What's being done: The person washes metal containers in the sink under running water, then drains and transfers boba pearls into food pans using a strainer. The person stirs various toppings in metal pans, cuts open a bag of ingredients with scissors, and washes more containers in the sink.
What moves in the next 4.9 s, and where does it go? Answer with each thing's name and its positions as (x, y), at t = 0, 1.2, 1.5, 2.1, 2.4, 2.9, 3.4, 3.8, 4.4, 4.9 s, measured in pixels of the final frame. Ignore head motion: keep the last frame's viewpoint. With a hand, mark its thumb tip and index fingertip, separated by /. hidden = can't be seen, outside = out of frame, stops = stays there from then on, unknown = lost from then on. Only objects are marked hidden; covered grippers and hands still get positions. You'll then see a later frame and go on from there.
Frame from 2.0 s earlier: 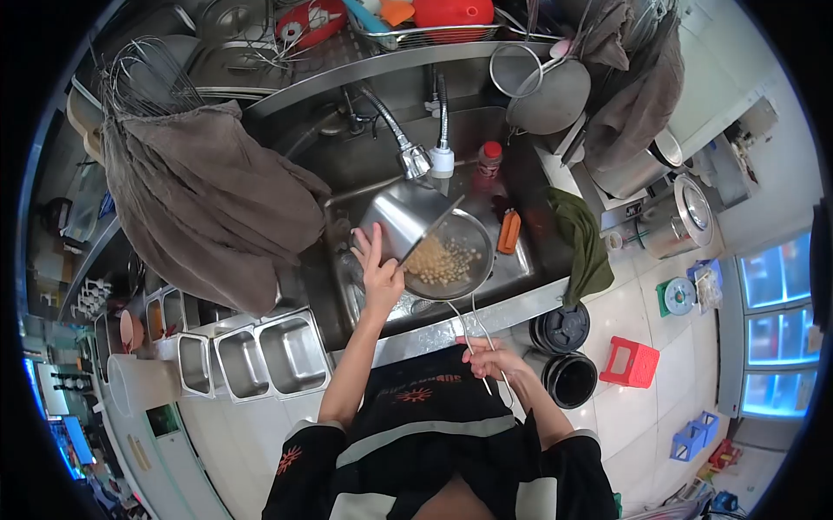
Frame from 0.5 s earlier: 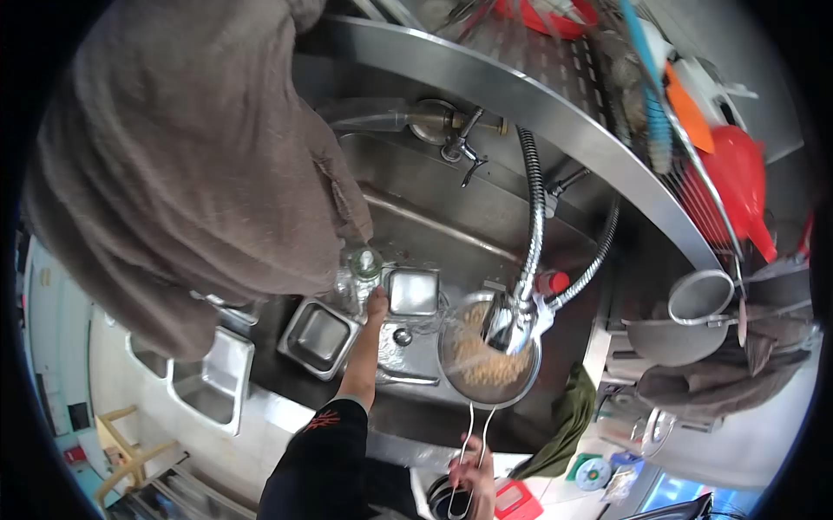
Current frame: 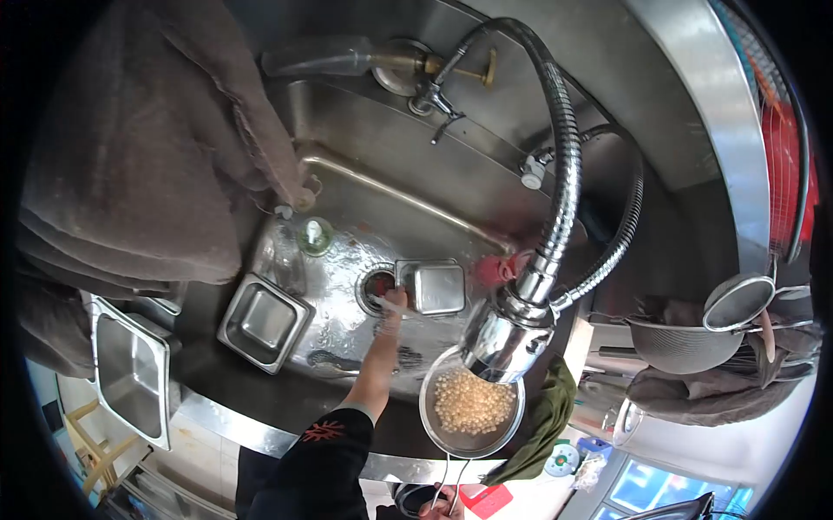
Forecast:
wire-handled mesh strainer: hidden (530, 416) (524, 427) (495, 415) (437, 356) (430, 398) (494, 458) (530, 499) outside (548, 503)
steel pan for boba pearls: (433, 287) (445, 359) (398, 322) (356, 354) (261, 367) (247, 419) (244, 429) (293, 494) outside outside
left hand: (401, 288)/(391, 289) (459, 342)/(440, 331) (371, 270)/(365, 296) (348, 366)/(332, 345) (238, 414)/(246, 415) (184, 427)/(206, 425) (183, 469)/(199, 436) outside outside outside

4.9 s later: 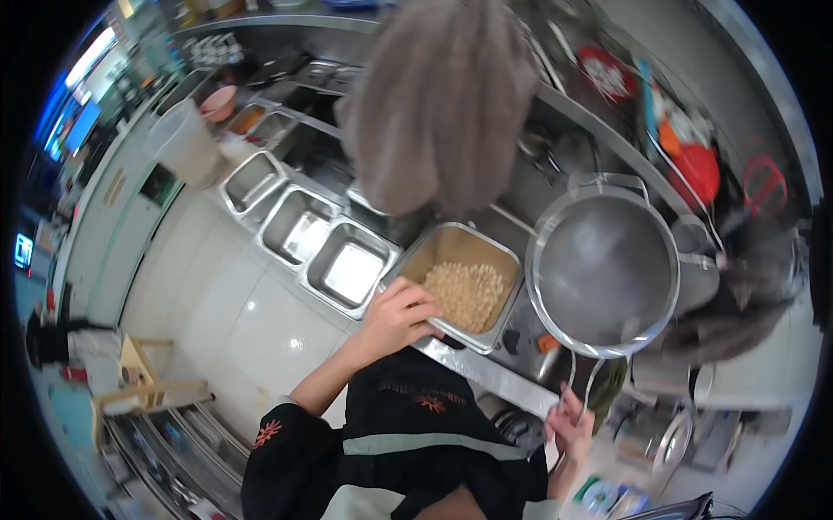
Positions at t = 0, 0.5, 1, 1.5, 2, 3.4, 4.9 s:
wire-handled mesh strainer: (603, 270) (520, 303) (488, 290) hidden hidden (508, 317) (545, 316)
steel pan for boba pearls: (456, 285) (259, 158) (224, 136) (223, 159) stops
steel pan for white jelly in syrup: hidden (268, 124) (268, 124) (264, 119) hidden hidden (454, 358)
red-handled metal scoop: hidden (257, 137) (257, 137) (257, 137) hidden hidden (422, 367)
left hand: (435, 330)/(437, 313) (245, 190)/(238, 175) (218, 152)/(213, 145) (257, 135)/(263, 133) (304, 121)/(299, 121) (361, 169)/(367, 165) (431, 353)/(427, 335)
right hand: (550, 420)/(564, 386) (514, 366)/(528, 363) (464, 338)/(479, 339) (439, 321)/(459, 324) (418, 351)/(434, 354) (446, 346)/(464, 358) (515, 384)/(537, 376)

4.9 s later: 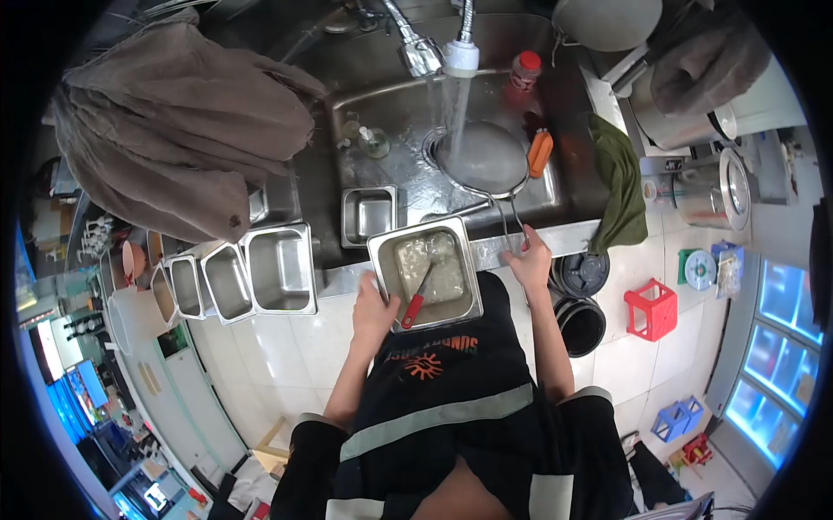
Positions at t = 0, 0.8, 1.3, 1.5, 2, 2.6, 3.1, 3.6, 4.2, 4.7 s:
wire-handled mesh strainer: (483, 159) (508, 158) (509, 170) (517, 168) (454, 198) (431, 168) (443, 122) (379, 204) (321, 231) (318, 214)
steel pan for white jelly in syrup: (424, 274) (427, 274) (427, 274) (427, 272) (379, 176) (326, 131) (427, 202) hidden hidden hidden
red-handled metal scoop: (420, 292) (369, 194) (409, 170) (409, 170) (409, 170) (409, 170) (409, 170) hidden hidden hidden
square steel food pan: (281, 269) (281, 269) (281, 269) (281, 269) (281, 269) (281, 269) (281, 269) (281, 269) (307, 295) (302, 258)
left hand: (392, 293)/(377, 279) (348, 227)/(364, 231) (367, 206)/(376, 224) (394, 285)/(396, 278) (356, 219)/(357, 216) (325, 179)/(317, 164) (412, 206)/(410, 210) (357, 292)/(366, 291) (283, 314)/(278, 299) (272, 277)/(264, 257)
right hand: (507, 251)/(526, 225) (514, 262)/(533, 242) (520, 273)/(538, 251) (519, 278)/(523, 256) (496, 326)/(481, 291) (477, 309)/(463, 271) (483, 254)/(474, 219) (475, 317)/(455, 285) (468, 287)/(430, 283) (478, 250)/(443, 248)

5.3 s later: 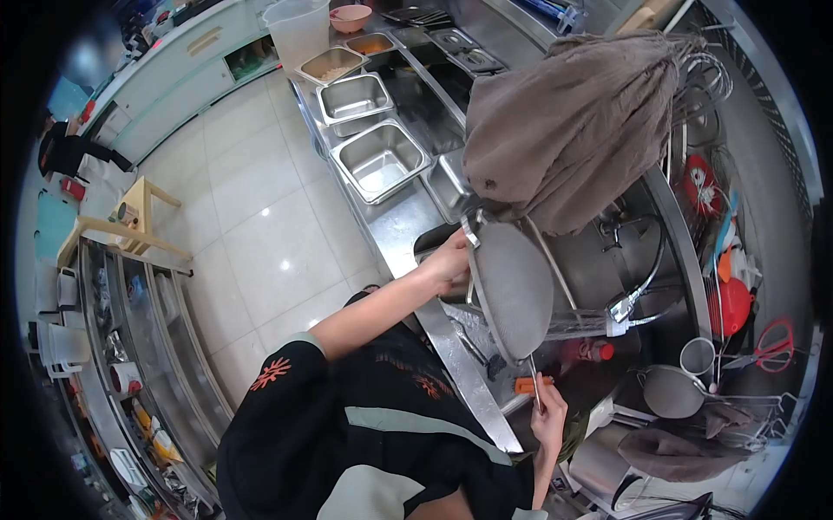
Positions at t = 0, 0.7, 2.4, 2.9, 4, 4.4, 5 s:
wire-handled mesh strainer: (512, 289) (548, 342) hidden hidden (554, 349) (539, 320) hidden
square steel food pan: (466, 276) (365, 65) (506, 75) stops
stack of steel pan lids: (466, 52) (466, 52) hidden (446, 43) (486, 303) (487, 322) (487, 322)
left hand: (492, 251)/(490, 243) (340, 69)/(344, 68) unknown
right hand: (540, 402)/(539, 376) (525, 400)/(540, 395) unknown

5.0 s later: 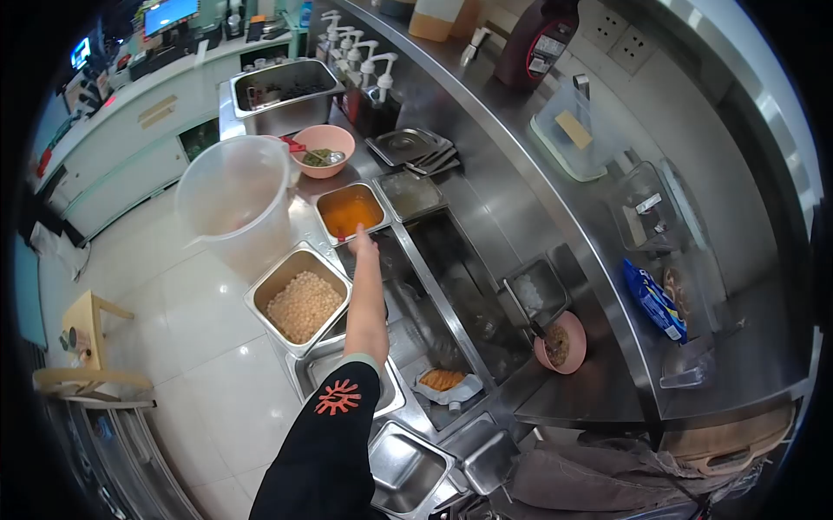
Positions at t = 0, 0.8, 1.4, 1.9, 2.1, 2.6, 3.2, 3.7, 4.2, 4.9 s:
wire-handled mesh strainer: hidden hidden (480, 470) (465, 470) (455, 469) (492, 453) stops
steel pan for orange topping: (351, 212) (405, 235) outside outside outside (358, 505) (302, 396) (294, 328) (324, 344) (300, 362)
red-handled metal scoop: hidden hidden outside outside outside outside (364, 493) (400, 445) (394, 455) (376, 471)
left hand: (359, 224)/(358, 234) (391, 256)/(384, 248) outside outside outside outside/(322, 509) (255, 403)/(261, 391) (251, 324)/(244, 320) (287, 386)/(276, 380) (265, 410)/(258, 398)
right hand: outside/(511, 519) outside outside outside outside outside (391, 488)/(393, 482) (415, 463)/(422, 448) (400, 469)/(408, 458) (395, 463)/(393, 431)

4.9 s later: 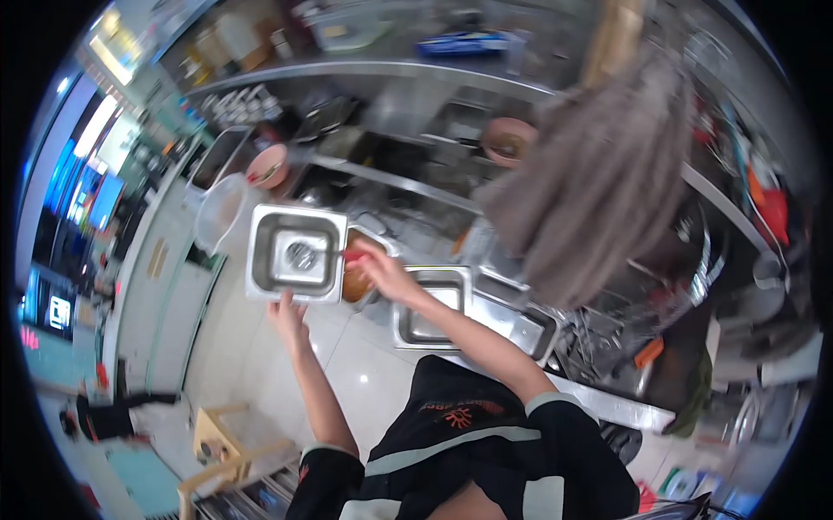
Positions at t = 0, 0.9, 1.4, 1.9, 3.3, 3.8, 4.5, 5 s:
steel pan for orange topping: (298, 253) (638, 366) hidden hidden (646, 376) stops
red-handled metal scoop: (332, 255) hidden hidden hidden hidden hidden hidden (644, 338)
steel pan of translucent jelly: (338, 144) (338, 144) (338, 144) (337, 142) (367, 206) (510, 367) (483, 370) (495, 369)
left hand: (288, 291)/(282, 287) (596, 384)/(602, 368) (423, 285)/(432, 283) (346, 146)/(356, 150) (389, 234)/(378, 238) (504, 399)/(498, 385) (467, 400)/(466, 401) (480, 395)/(465, 382)
right hand: (363, 259)/(357, 244) (655, 369)/(667, 368) (636, 322)/(634, 317) (602, 331)/(600, 334) (612, 341)/(611, 339) (632, 354)/(634, 356) (651, 347)/(651, 336) (639, 357)/(642, 343)

